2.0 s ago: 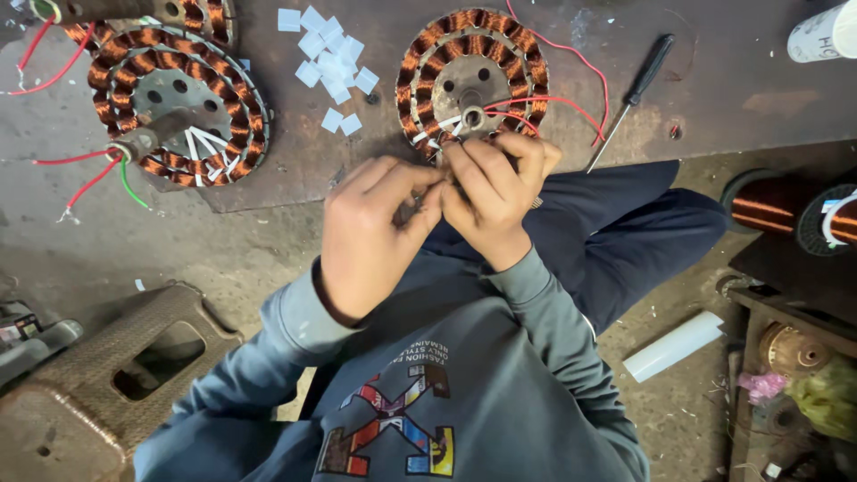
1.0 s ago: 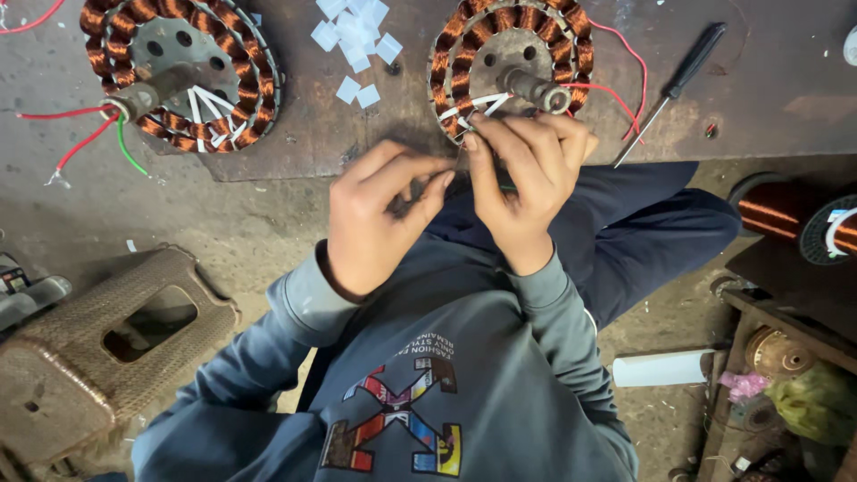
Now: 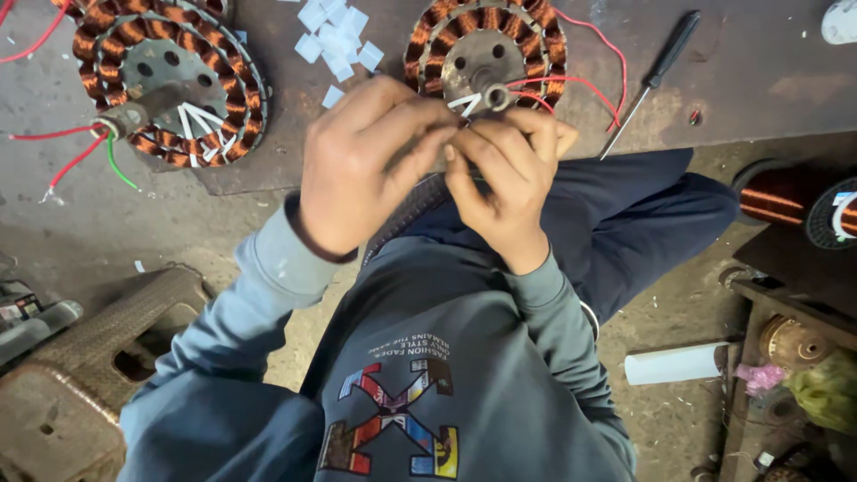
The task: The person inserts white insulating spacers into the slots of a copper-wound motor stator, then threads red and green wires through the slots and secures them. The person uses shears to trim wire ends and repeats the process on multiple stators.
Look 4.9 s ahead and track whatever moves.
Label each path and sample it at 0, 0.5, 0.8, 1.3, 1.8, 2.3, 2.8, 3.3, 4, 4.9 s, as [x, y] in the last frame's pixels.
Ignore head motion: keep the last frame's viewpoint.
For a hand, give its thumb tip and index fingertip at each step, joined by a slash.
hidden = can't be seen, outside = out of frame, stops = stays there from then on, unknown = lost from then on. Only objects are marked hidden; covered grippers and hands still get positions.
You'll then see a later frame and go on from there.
left hand: [439, 143]/[433, 123] [440, 177]/[437, 156] [449, 156]/[445, 135] [440, 141]/[435, 126] [447, 154]/[440, 136] [440, 159]/[433, 141] [429, 176]/[424, 158] [431, 137]/[426, 121] [436, 172]/[432, 155] [435, 161]/[428, 141]

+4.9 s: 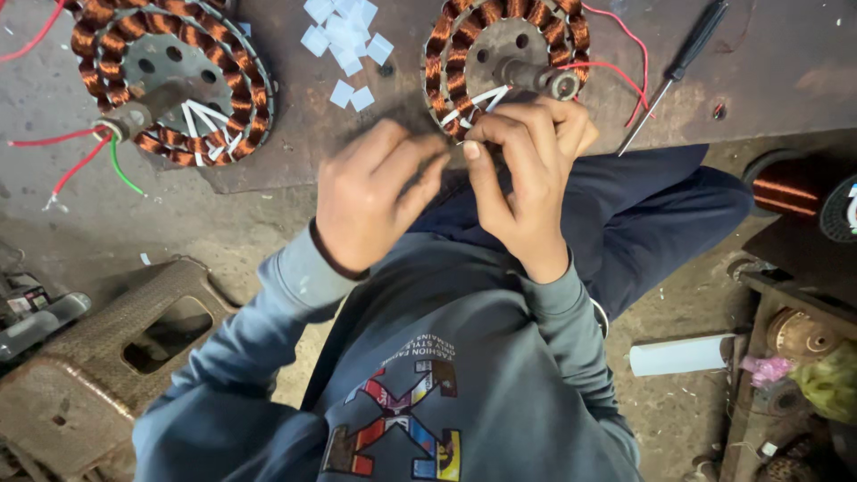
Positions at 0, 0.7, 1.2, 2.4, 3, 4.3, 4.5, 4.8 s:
copper-wound motor stator: [505, 59] [522, 94] [520, 84] [502, 46] [501, 46] [489, 46] [489, 38] [491, 58]
large metal shears: hidden [526, 248] [526, 248] [526, 248] [526, 248] [526, 248] [526, 248] [554, 279]
green lead wire: hidden hidden hidden hidden hidden [491, 136] [496, 141] [487, 154]
left hand: [445, 164]/[438, 144] [466, 200]/[460, 178] [472, 174]/[470, 144] [460, 175]/[456, 154] [456, 140]/[449, 123] [447, 131]/[443, 128] [430, 123]/[440, 121] [432, 126]/[429, 106]
right hand: [466, 144]/[479, 131] [483, 178]/[495, 172] [476, 178]/[484, 167] [471, 144]/[482, 132] [471, 143]/[481, 132] [507, 177]/[533, 141] [561, 270]/[584, 242] [561, 342]/[583, 311]

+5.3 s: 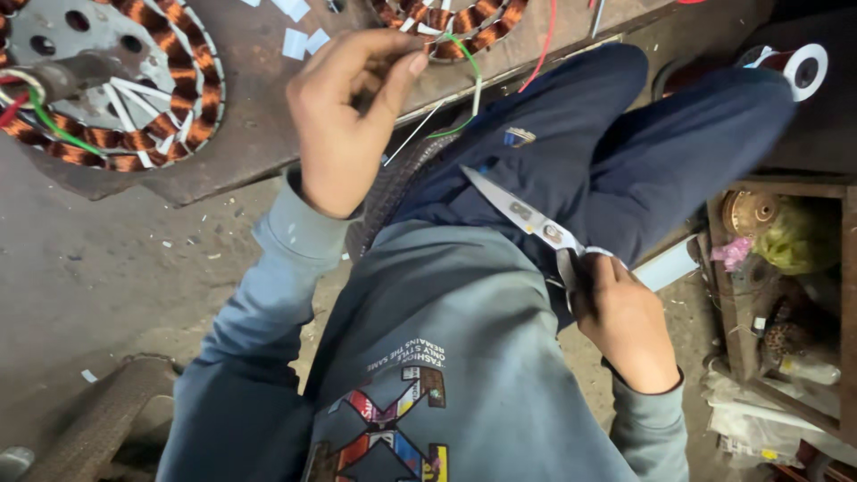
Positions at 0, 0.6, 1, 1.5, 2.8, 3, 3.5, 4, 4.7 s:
copper-wound motor stator: [449, 11] [449, 11] [449, 11] [449, 11] [449, 11] outside outside stops
large metal shears: [549, 234] [504, 257] [500, 239] [507, 220] [510, 228] [502, 248] stops
green lead wire: [473, 67] [481, 53] [482, 53] [488, 59] [516, 43] [522, 34] [522, 44] [515, 56] [517, 55]
white insulating sleeve: [477, 96] [477, 96] [477, 96] [477, 96] [477, 96] [477, 96] [531, 72] [537, 91] [540, 92]
left hand: [417, 62]/[406, 43] [424, 65]/[419, 48] [421, 63]/[418, 49] [429, 70]/[425, 56] [439, 41]/[430, 42] [448, 46]/[442, 36] [446, 81]/[469, 34] [446, 57]/[474, 21] [452, 43]/[484, 19]
right hand: [582, 291]/[593, 262] [517, 338]/[503, 282] [492, 291]/[515, 274] [485, 265]/[530, 246] [552, 263]/[549, 220] [523, 122]/[560, 78] [544, 64]/[568, 41] [550, 89]/[564, 64] [546, 79]/[554, 53]

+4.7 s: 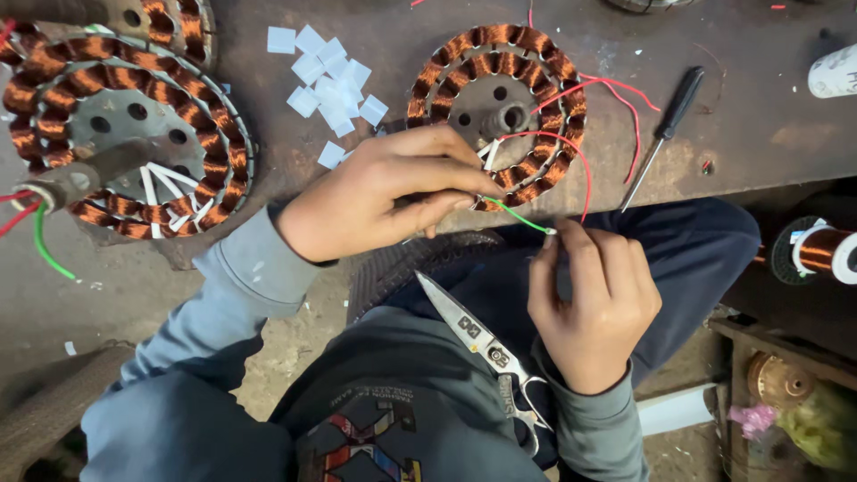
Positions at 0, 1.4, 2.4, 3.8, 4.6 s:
green lead wire: [525, 220] [493, 205] [508, 221] [564, 248] [556, 247]
white insulating sleeve: [552, 232] [514, 210] [516, 222] [519, 218] [500, 204]
left hand: [462, 205]/[496, 192] [467, 208]/[480, 188] [462, 208]/[481, 179] [470, 205]/[488, 174] [469, 199]/[481, 176]
right hand: [554, 236]/[563, 221] [533, 230]/[534, 204] [532, 239]/[547, 231] [530, 232]/[547, 228] [528, 226]/[544, 226]

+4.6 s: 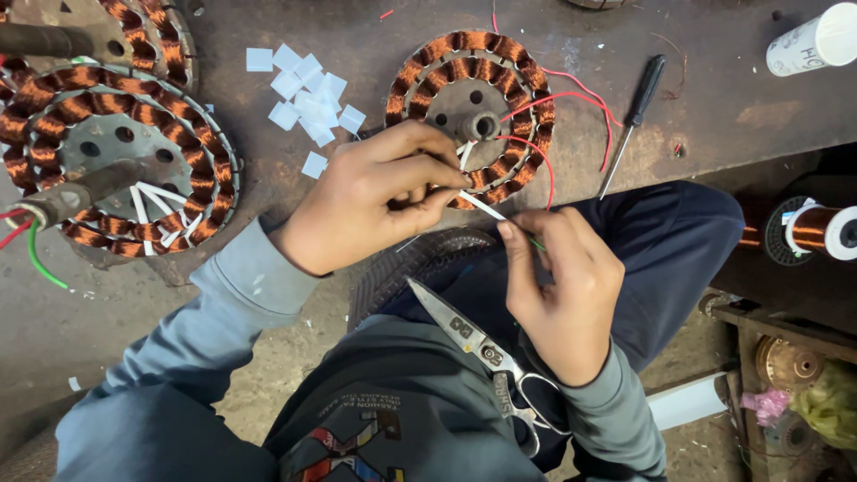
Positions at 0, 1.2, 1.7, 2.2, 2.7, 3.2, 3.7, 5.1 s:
copper-wound motor stator: [470, 115] [454, 113] [437, 106] [436, 91] [457, 95] [467, 99] stops
green lead wire: [533, 241] [494, 296] [493, 266] [492, 207] [483, 247] [476, 248] [459, 249] [472, 253]
white insulating sleeve: [482, 206] [458, 226] [443, 225] [463, 214] [454, 205] [458, 206] [454, 205] [452, 214]
left hand: [447, 201]/[455, 178] [458, 192]/[453, 166] [418, 185]/[426, 173] [432, 171]/[436, 164] [432, 176]/[469, 140] [446, 180]/[479, 143] [446, 180]/[480, 136] [453, 178]/[476, 135]
right hand: [505, 223]/[520, 222] [519, 325]/[508, 307] [527, 294]/[518, 271] [512, 246]/[527, 223] [495, 223]/[527, 214] [477, 224]/[502, 219] [466, 223]/[490, 215] [481, 199]/[493, 191]

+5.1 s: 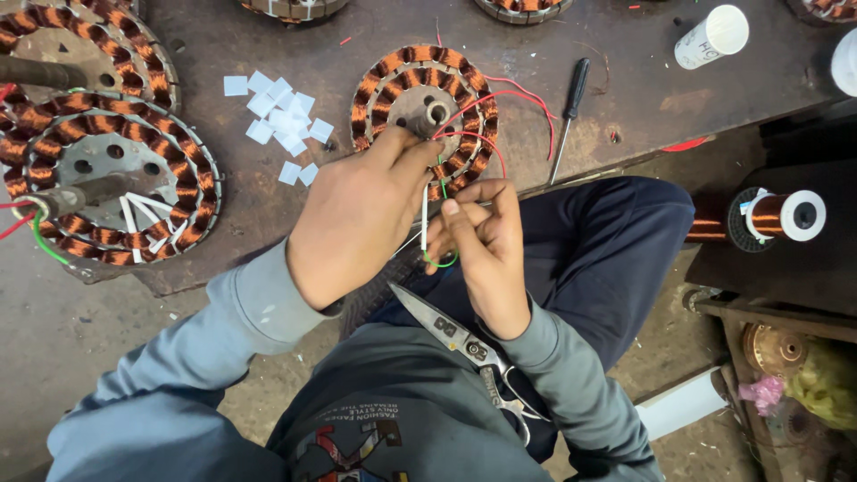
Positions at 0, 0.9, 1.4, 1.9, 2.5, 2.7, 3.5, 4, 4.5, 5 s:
green lead wire: [447, 254] [455, 244] [426, 210] [418, 221] [443, 163] [432, 192] [448, 147] [448, 145] [433, 130] [436, 125]
white insulating sleeve: [424, 218] [430, 216] [406, 218] [396, 227] [436, 197] [419, 205] [418, 189] hidden hidden hidden
left hand: [421, 186]/[438, 145] [400, 172]/[420, 139] [411, 184]/[431, 144] [425, 169]/[409, 141] [428, 169]/[424, 142] [422, 182]/[410, 153] [406, 208]/[398, 180] [400, 196]/[390, 171] [385, 185]/[386, 153] [380, 177]/[379, 151]
right hand: [451, 205]/[461, 197] [473, 191]/[485, 188] [439, 170]/[446, 154] [437, 208]/[447, 164] [445, 167]/[439, 142] [438, 165]/[433, 142] [472, 141]/[472, 133] [483, 140]/[485, 127] [466, 113]/[471, 99] [472, 99]/[475, 93]

